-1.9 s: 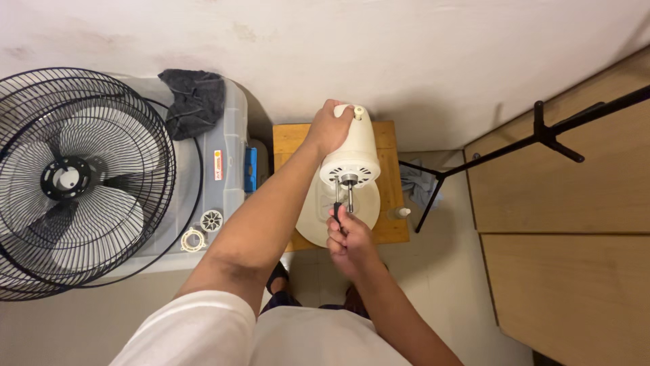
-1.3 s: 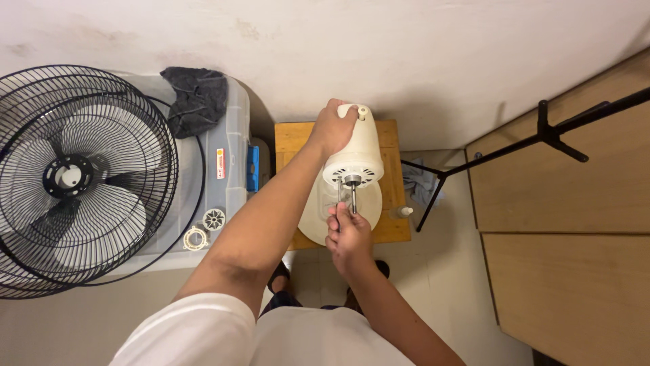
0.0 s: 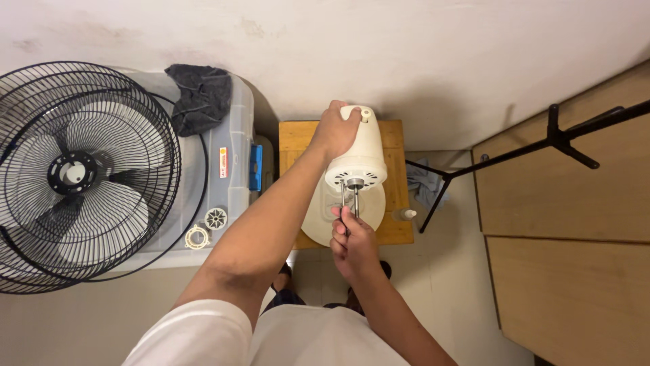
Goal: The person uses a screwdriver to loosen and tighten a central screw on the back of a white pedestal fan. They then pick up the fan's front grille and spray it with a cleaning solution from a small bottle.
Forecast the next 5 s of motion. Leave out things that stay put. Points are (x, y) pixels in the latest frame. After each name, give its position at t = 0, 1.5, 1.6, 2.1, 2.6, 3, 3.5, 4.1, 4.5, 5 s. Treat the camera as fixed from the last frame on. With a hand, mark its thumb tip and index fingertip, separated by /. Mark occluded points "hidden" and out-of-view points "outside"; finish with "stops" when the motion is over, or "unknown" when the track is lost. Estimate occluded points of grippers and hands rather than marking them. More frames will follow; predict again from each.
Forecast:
black-handled screwdriver: (342, 208) (347, 209) (348, 211) (340, 242) (321, 237) (327, 236) (324, 236) (329, 236) (331, 236) (324, 234)
cream plastic ring nut: (197, 238) (197, 238) (197, 238) (197, 238) (198, 230) (193, 234) (178, 224) (172, 230) stops
left hand: (357, 109)/(343, 105) (357, 108)/(347, 106) (358, 107)/(348, 103) (246, 220)/(240, 212) (214, 236)/(208, 229) (205, 240)/(197, 235) (186, 228)/(180, 228) (207, 228)/(209, 222) (206, 225)/(207, 222) (208, 227)/(211, 225)
right hand: (347, 209)/(335, 211) (349, 209)/(338, 209) (349, 213)/(338, 213) (337, 235)/(329, 237) (316, 231)/(309, 234) (321, 229)/(315, 232) (320, 229)/(313, 232) (324, 229)/(317, 232) (326, 229)/(319, 232) (323, 233)/(315, 234)

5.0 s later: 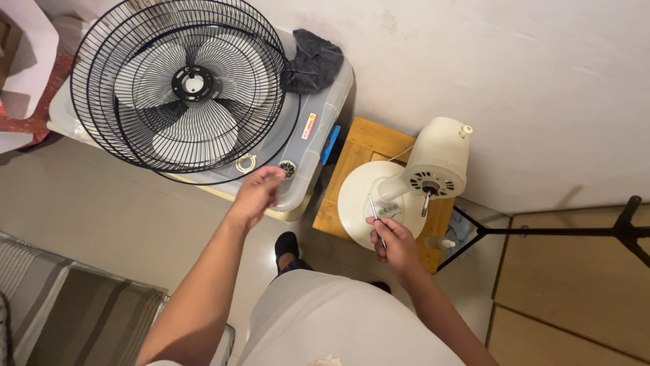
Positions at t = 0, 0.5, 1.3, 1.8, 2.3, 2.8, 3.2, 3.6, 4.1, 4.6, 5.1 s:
black-handled screwdriver: (378, 226) (380, 224) (429, 255) (446, 268) (453, 267) (461, 259) (455, 257) (441, 237) (440, 229) stops
small metal screw: hidden (342, 195) (403, 225) (426, 236) (438, 235) (459, 232) (447, 231) (441, 208) (442, 203) stops
left hand: (281, 176)/(283, 176) (335, 194)/(339, 195) (400, 225)/(398, 228) (422, 235)/(419, 238) (438, 233)/(434, 236) (459, 229)/(462, 232) (446, 228)/(451, 227) (435, 207)/(440, 209) (437, 201)/(443, 203) (438, 200)/(441, 204) (440, 200)/(447, 202)
right hand: (378, 225)/(368, 223) (378, 232)/(373, 221) (426, 265)/(427, 249) (441, 275)/(440, 259) (450, 274)/(442, 263) (459, 267)/(453, 254) (452, 263)/(446, 252) (437, 243)/(428, 241) (436, 235)/(427, 239) (437, 229)/(427, 231) (440, 226)/(426, 226)

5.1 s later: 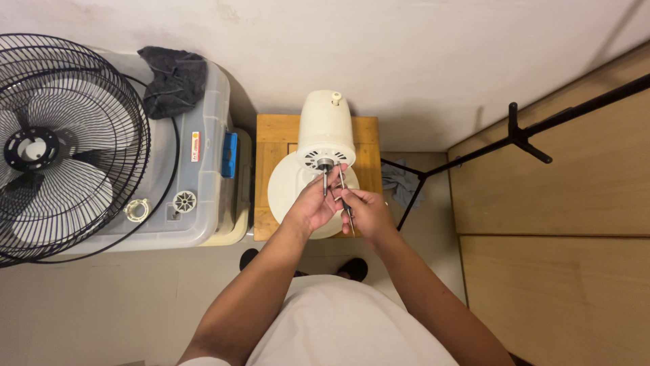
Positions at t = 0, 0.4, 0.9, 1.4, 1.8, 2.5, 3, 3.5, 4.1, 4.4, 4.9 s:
black-handled screwdriver: (345, 198) (344, 190) (347, 189) (345, 187) (349, 188) (346, 190) (346, 191) (347, 190) (354, 175) (354, 176) (358, 171)
left hand: (334, 168)/(346, 166) (334, 167)/(346, 166) (328, 174)/(342, 172) (327, 174)/(336, 185) (330, 176)/(337, 190) (338, 172)/(337, 183) (341, 165)/(344, 157) (341, 162)/(338, 161) (341, 163)/(337, 163) (341, 163)/(341, 162) (333, 157)/(339, 133)
right hand: (345, 192)/(334, 196) (351, 188)/(338, 193) (343, 194)/(347, 190) (342, 191)/(344, 190) (343, 193)/(349, 187) (347, 188)/(343, 189) (345, 189)/(342, 189) (347, 192)/(344, 190) (347, 160)/(346, 169) (346, 159)/(350, 169) (343, 165)/(343, 169)

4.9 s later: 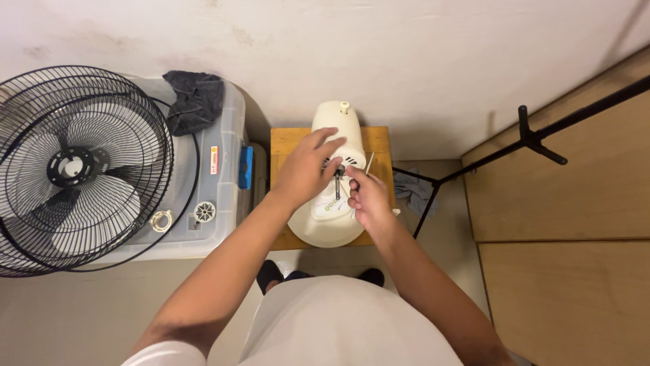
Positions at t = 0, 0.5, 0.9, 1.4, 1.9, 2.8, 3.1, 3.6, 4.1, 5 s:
black-handled screwdriver: (365, 176) (364, 175) (362, 173) (363, 173) (359, 190) (348, 216) (350, 215) (347, 208) (359, 178) (394, 158)
left hand: (338, 161)/(343, 138) (338, 155)/(341, 140) (336, 153)/(339, 139) (337, 154)/(339, 139) (322, 151)/(325, 132) (324, 209)/(332, 208) (328, 203)/(335, 204) (330, 200)/(334, 203) (327, 173)/(298, 147) (345, 158)/(324, 129)
right hand: (350, 170)/(350, 174) (347, 168)/(348, 173) (345, 168)/(350, 174) (346, 168)/(348, 173) (344, 190)/(343, 191) (336, 213)/(335, 213) (334, 210)/(336, 203) (336, 203)/(341, 199) (354, 172)/(358, 169) (384, 146)/(384, 142)

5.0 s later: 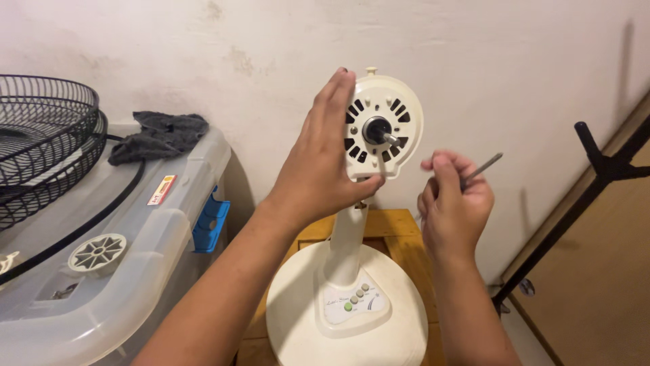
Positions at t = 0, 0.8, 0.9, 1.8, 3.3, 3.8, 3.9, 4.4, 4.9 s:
black-handled screwdriver: (465, 181) (457, 122) (452, 82) (441, 77) (402, 178) (399, 182) (397, 185) (390, 183) (390, 185)
round cream vented fan motor cover: (377, 127) (387, 122) (389, 120) (383, 117) (374, 124) (371, 129) stops
left hand: (381, 180)/(349, 69) (398, 180)/(365, 56) (400, 180)/(367, 57) (401, 178)/(363, 55) (368, 179)/(321, 89) (372, 196)/(318, 132) (367, 194)/(319, 139) (356, 184)/(345, 173) (353, 187)/(343, 179)
right hand: (444, 159)/(439, 158) (445, 102)/(435, 89) (433, 68)/(423, 57) (410, 66)/(401, 60) (370, 158)/(377, 147) (373, 160)/(379, 153) (372, 162)/(378, 155) stops

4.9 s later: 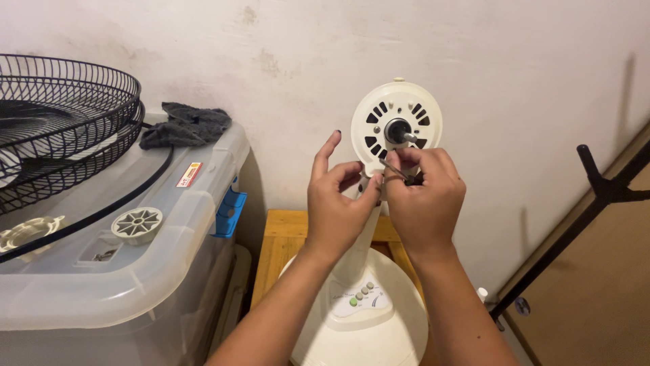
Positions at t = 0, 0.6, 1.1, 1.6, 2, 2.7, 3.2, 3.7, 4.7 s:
left hand: (374, 179)/(364, 172) (357, 111)/(365, 104) (361, 115)/(353, 106) stops

